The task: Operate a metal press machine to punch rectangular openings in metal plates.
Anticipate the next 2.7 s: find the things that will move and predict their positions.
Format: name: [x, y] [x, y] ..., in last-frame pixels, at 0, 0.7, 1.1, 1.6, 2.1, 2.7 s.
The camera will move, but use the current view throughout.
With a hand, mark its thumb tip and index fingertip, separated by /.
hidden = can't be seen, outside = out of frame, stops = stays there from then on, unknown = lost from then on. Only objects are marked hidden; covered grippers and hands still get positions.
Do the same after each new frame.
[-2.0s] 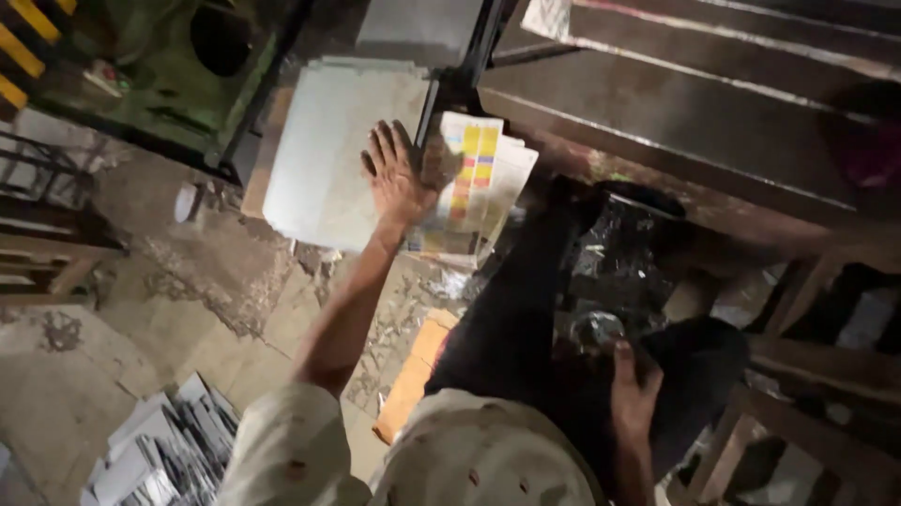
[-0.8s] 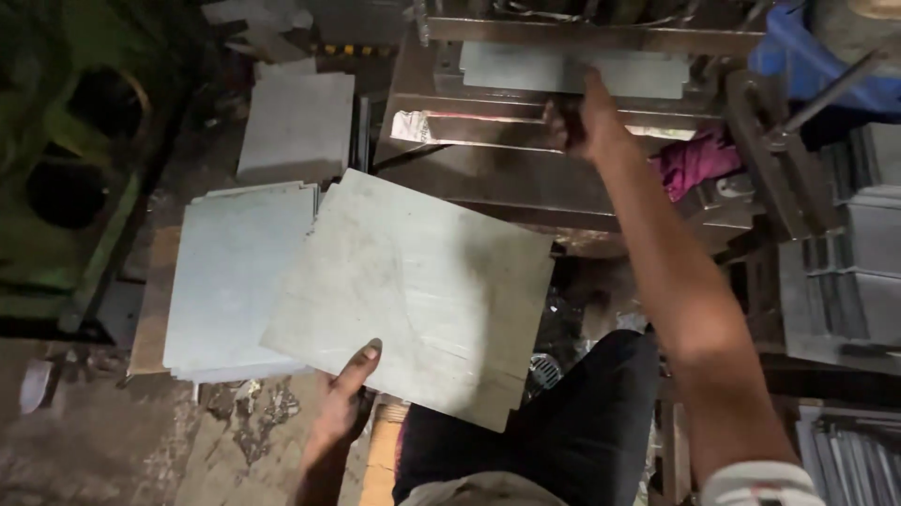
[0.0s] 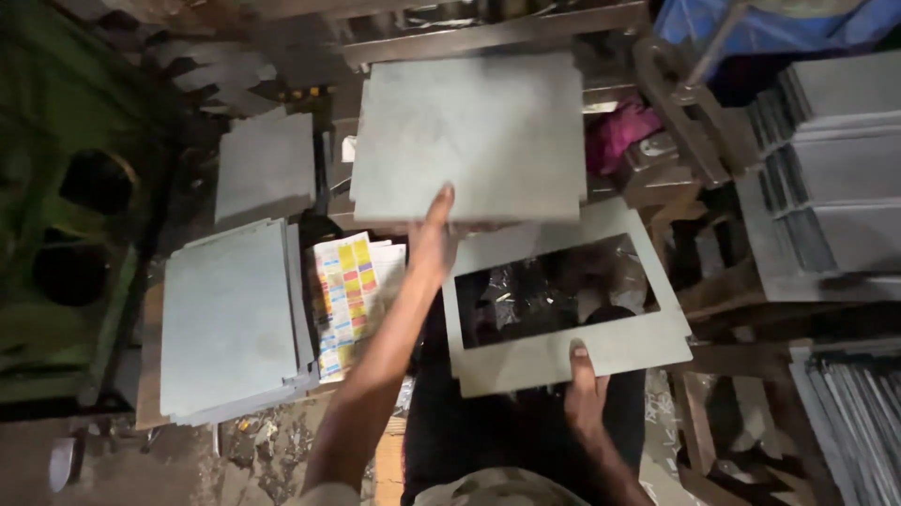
grey metal plate: [560, 298] [557, 355] [691, 403] outside outside outside
grey metal plate: [469, 138] [502, 80] [505, 72] stops
left hand: [444, 192]/[447, 187] [491, 88]/[489, 107] [499, 268]/[505, 262] [510, 343]/[510, 331] [498, 352]/[502, 342] [433, 319]/[429, 303]
right hand: [581, 349]/[580, 338] [579, 426]/[579, 408] [707, 502]/[693, 485] outside outside unknown

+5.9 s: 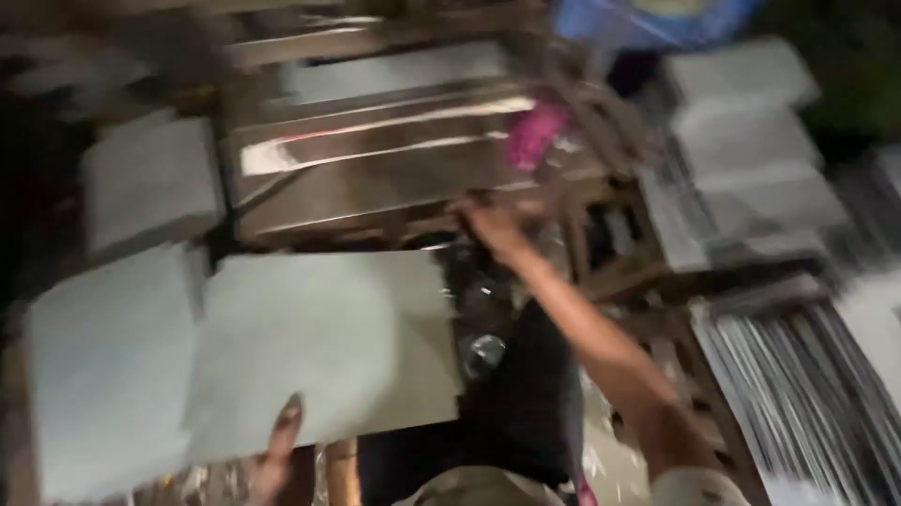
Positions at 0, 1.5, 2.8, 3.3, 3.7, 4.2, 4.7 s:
grey metal plate: [394, 73] [504, 296] [734, 350] outside outside outside hidden
grey metal plate: hidden [377, 134] [504, 82] stops
right hand: [462, 201]/[455, 210] [525, 351]/[526, 340] [744, 434]/[707, 419] [840, 407]/[811, 405] [837, 367]/outside [726, 335]/[767, 321] [483, 344]/[483, 328]

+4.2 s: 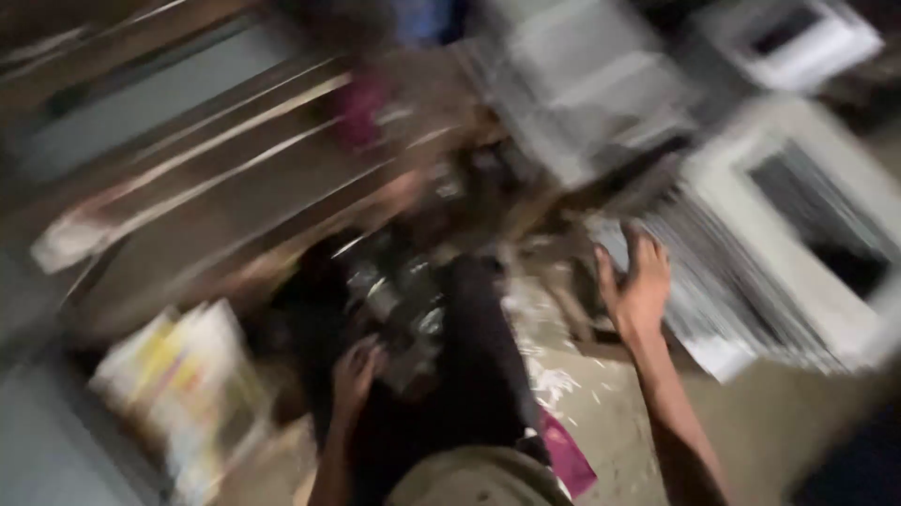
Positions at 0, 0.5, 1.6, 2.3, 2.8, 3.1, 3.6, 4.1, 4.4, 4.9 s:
grey metal plate: [155, 98] [155, 98] [155, 98] [155, 98] [157, 89] [180, 126] [373, 303] [404, 336] [409, 341] [677, 307]
grey metal plate: [49, 443] [49, 443] [39, 498] outside [239, 402] [206, 382] [219, 180] [167, 102] [184, 94] [197, 91]
left hand: [374, 352]/[373, 340] [11, 460]/outside [81, 425]/outside outside [170, 485]/[176, 465] [174, 479]/[169, 472] [179, 255]/[180, 247] [142, 125]/[162, 142] [173, 124]/[192, 134] [336, 323]/[339, 314]
right hand: [599, 254]/[630, 230] [387, 339]/[384, 321] [370, 349]/[367, 340] [303, 214]/[309, 222] [206, 68]/[209, 121] [246, 163]/[242, 171] [427, 331]/[426, 322] [455, 373]/[448, 362] [458, 369]/[452, 371] [690, 389]/[659, 372]

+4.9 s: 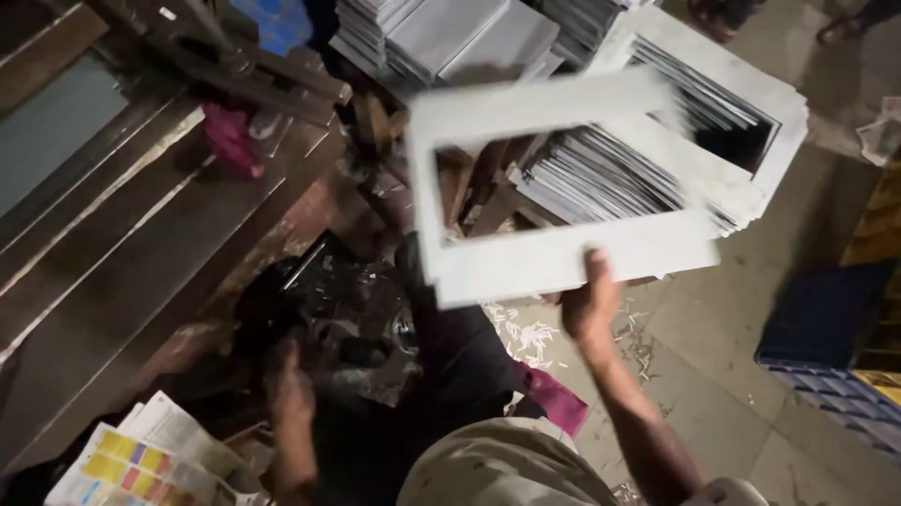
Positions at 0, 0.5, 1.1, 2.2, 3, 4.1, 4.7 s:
grey metal plate: [560, 190] [620, 111] stops
grey metal plate: [54, 138] [54, 138] [54, 138] [54, 138] [333, 261] [402, 316] [756, 83]
grey metal plate: outside outside outside outside [122, 322] [39, 169] [39, 169]
left hand: [289, 343]/[290, 334] [327, 363]/[324, 347] outside outside [115, 424]/[131, 410] [132, 268]/[150, 254] [339, 347]/[343, 336]
right hand: [599, 256]/[574, 255] [609, 180]/[584, 203] [351, 369]/[365, 370] [73, 194]/[83, 252] [362, 309]/[351, 303] [454, 340]/[444, 356] [756, 139]/[709, 149]

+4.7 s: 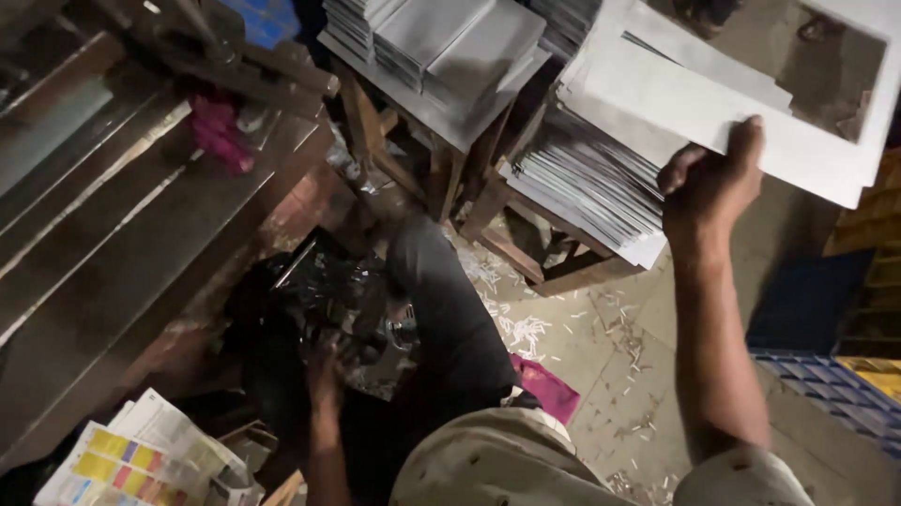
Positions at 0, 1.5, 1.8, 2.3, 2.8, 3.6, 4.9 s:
grey metal plate: [49, 138] [49, 138] [49, 138] [49, 138] [49, 138] [49, 138] [328, 316]
grey metal plate: outside outside outside outside outside outside [36, 337]
left hand: [335, 346]/[339, 335] outside outside outside outside outside [52, 411]/[62, 403]
right hand: [746, 133]/[700, 143] [427, 267]/[426, 225] [336, 329]/[328, 296] [337, 367]/[326, 344] [317, 389]/[305, 368] [198, 332]/[196, 324] [380, 340]/[367, 325]

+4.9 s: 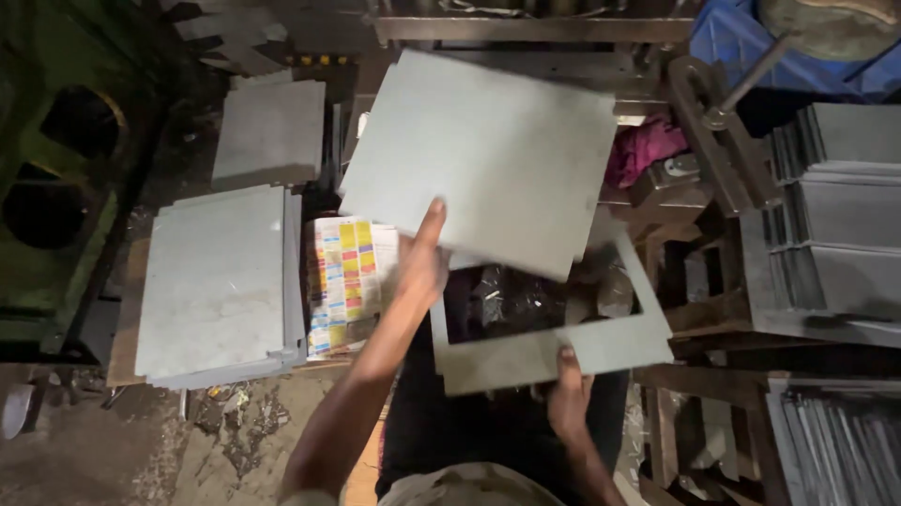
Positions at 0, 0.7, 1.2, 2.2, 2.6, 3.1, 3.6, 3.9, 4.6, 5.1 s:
grey metal plate: [552, 309] [566, 361] [829, 484] hidden hidden hidden hidden hidden hidden hidden
grey metal plate: [481, 162] [515, 72] [534, 75] [534, 75] [534, 75] [534, 75] [534, 75] [549, 61] [577, 294] [569, 347]
grey metal plate: [214, 281] [214, 281] [214, 281] [214, 281] [214, 281] [167, 265] [259, 223] [320, 251] [478, 202] [519, 71]
left hand: [441, 204]/[430, 196] [512, 75]/[507, 96] [510, 260]/[514, 256] [398, 250]/[394, 242] [275, 237]/[217, 228] [249, 270]/[234, 260] [227, 313]/[209, 290] [316, 337]/[314, 327] [434, 236]/[435, 231] [486, 87]/[488, 99]
right hand: [561, 366]/[567, 348] [577, 419]/[567, 420] outside [537, 374]/[540, 380] [501, 372]/[504, 371] [494, 351]/[495, 352] [569, 105]/[537, 142] [557, 53]/[524, 89] [577, 353]/[572, 341] [577, 408]/[565, 417]

